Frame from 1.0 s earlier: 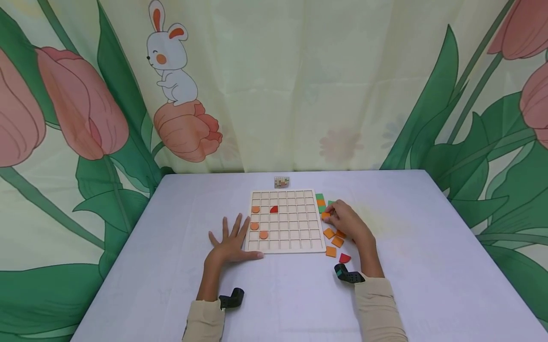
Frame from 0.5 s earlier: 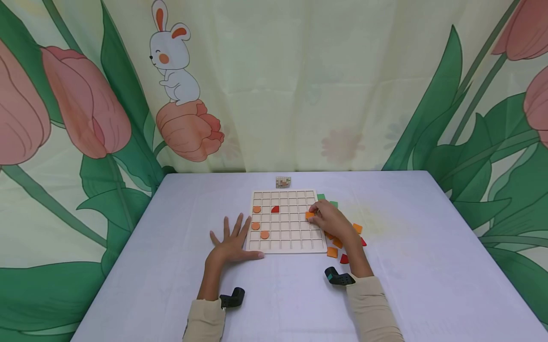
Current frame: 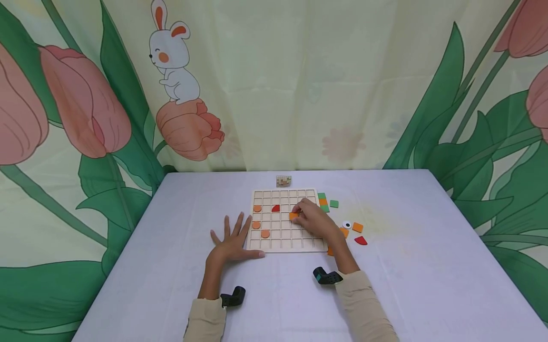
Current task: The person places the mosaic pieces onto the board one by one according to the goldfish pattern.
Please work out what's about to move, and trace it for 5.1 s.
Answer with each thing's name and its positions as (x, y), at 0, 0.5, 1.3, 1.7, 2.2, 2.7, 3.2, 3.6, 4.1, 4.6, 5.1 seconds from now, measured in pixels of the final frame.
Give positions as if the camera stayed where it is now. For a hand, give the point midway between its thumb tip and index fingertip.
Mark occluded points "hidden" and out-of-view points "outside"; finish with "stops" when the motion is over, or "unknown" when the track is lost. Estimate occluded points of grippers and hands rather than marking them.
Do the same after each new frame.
orange square tile: (294, 217) (279, 216) stops
right hand: (295, 218) (280, 218) (277, 217) (277, 217) (277, 217) (277, 217) (279, 217) (288, 215) (311, 214) (333, 214) (348, 221)

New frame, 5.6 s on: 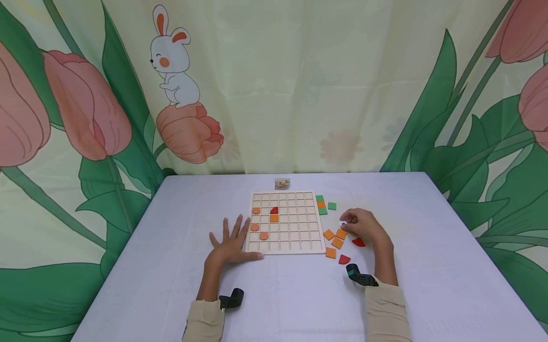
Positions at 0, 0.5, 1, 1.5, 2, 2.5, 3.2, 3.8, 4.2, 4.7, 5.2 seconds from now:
white eye tile: (344, 225) (340, 222) (340, 223) (340, 222) (339, 221) (332, 218) (322, 217) (303, 222) (289, 224) (279, 225) (275, 225)
right hand: (344, 225) (342, 223) (341, 223) (342, 223) (341, 223) (335, 221) (325, 220) (303, 224) (290, 226) (280, 227) (276, 227)

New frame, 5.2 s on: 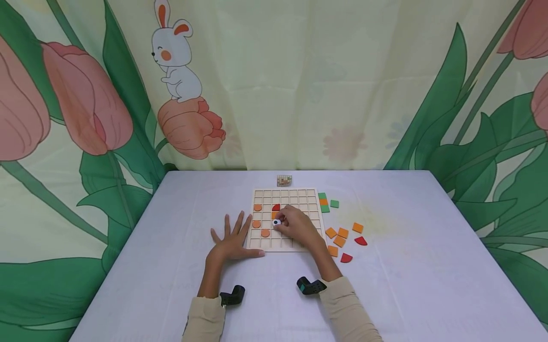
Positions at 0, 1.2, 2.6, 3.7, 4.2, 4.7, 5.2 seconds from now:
right hand: (278, 225) (278, 226) (299, 217) (328, 212) (329, 212) (339, 218) (354, 219)

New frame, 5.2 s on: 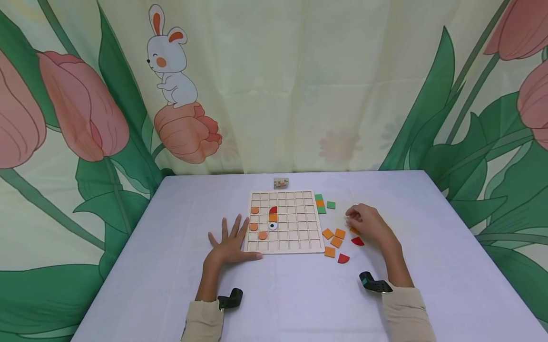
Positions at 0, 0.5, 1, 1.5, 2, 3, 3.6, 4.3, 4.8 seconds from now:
red quarter-circle tile: (357, 241) (357, 241) (356, 237) (353, 233) (352, 234) (334, 231) (309, 232) (283, 234) (276, 234)
right hand: (350, 220) (358, 239) (357, 240) (356, 239) (356, 239) (338, 235) (313, 235) (286, 237) (278, 238)

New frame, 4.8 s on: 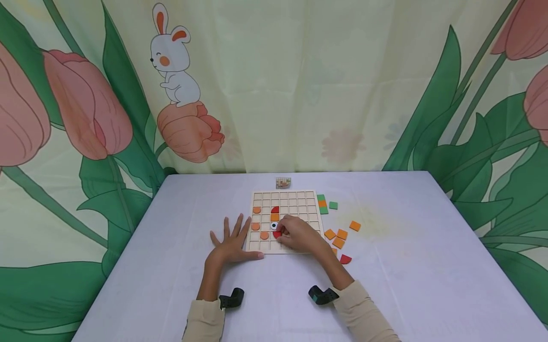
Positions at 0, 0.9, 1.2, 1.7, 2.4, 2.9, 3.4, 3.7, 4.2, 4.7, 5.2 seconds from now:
orange square tile: (330, 234) (330, 234) (330, 234) (330, 234) (330, 234) (330, 234) (329, 229) (330, 225) (329, 224) (323, 220) (312, 220)
right hand: (279, 237) (278, 237) (278, 237) (280, 234) (307, 227) (327, 231) (332, 231) (332, 227) (332, 227) (326, 223) (314, 223)

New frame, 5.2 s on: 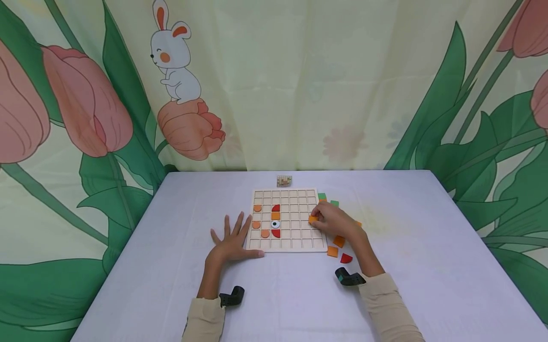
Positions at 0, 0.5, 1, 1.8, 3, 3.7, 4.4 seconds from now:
orange square tile: (313, 219) (299, 219) (289, 218) stops
right hand: (315, 222) (301, 221) (290, 220) (286, 218) (316, 203) (324, 205) (327, 203)

